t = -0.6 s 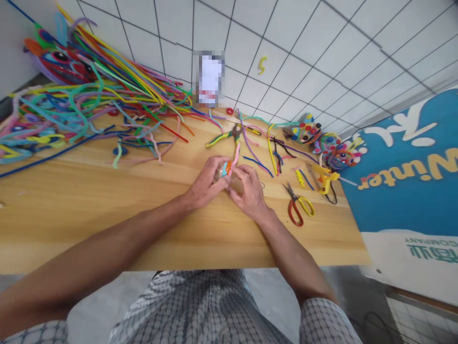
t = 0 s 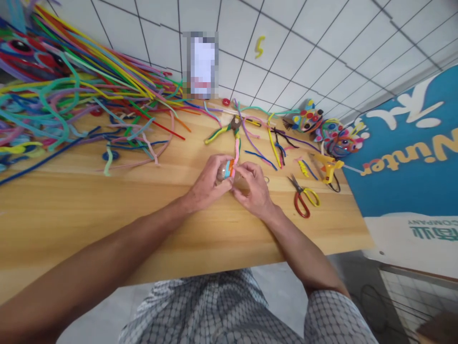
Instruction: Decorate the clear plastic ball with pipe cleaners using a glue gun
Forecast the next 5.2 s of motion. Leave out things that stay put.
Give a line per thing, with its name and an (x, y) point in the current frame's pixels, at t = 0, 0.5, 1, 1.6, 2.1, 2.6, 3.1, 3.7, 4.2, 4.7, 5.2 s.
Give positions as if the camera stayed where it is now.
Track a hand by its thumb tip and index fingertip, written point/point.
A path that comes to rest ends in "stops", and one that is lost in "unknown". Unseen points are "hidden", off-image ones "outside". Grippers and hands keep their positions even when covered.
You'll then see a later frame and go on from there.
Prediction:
clear plastic ball wrapped with pipe cleaners: (228, 170) (226, 169) (225, 168) (235, 177) (231, 176) (232, 175) (232, 174) (231, 174) (232, 174) (232, 174) (231, 170)
left hand: (229, 180)/(233, 161) (229, 178)/(233, 159) (234, 174)/(231, 160) (237, 183)/(244, 169) (236, 182)/(241, 171) (234, 182)/(241, 170) (234, 182)/(241, 168) (236, 182)/(241, 169) (234, 183)/(241, 169) (235, 184)/(240, 167) (235, 177)/(237, 166)
right hand: (232, 186)/(228, 165) (232, 186)/(228, 166) (231, 182)/(226, 165) (236, 170)/(244, 175) (243, 167)/(246, 168) (235, 169)/(242, 170) (248, 151)/(252, 161) (243, 171)/(243, 167) (236, 168)/(243, 169) stops

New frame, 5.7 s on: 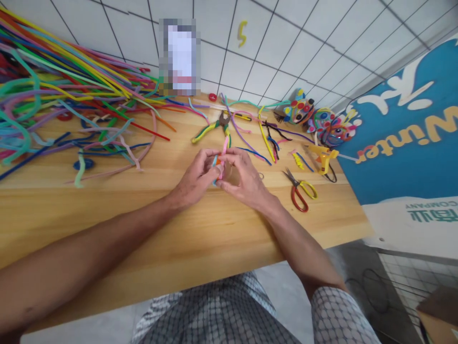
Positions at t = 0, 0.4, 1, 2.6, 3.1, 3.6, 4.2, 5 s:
yellow hot glue gun: (326, 156) (326, 156) (326, 156) (326, 156) (325, 154) (278, 148) (263, 156) (262, 157)
right hand: (216, 182)/(215, 161) (217, 181)/(215, 160) (219, 177)/(216, 162) (308, 157)/(307, 159) (315, 160)/(318, 157) (265, 159)/(272, 162) (254, 165)/(255, 167) (257, 166)/(257, 169)

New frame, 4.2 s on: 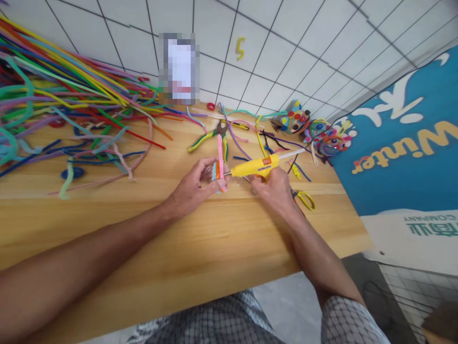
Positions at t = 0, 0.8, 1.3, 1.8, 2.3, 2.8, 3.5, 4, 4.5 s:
right hand: (251, 175)/(251, 177) (253, 176)/(254, 179) (253, 177)/(255, 182) (254, 177)/(255, 184) (254, 178)/(256, 184) stops

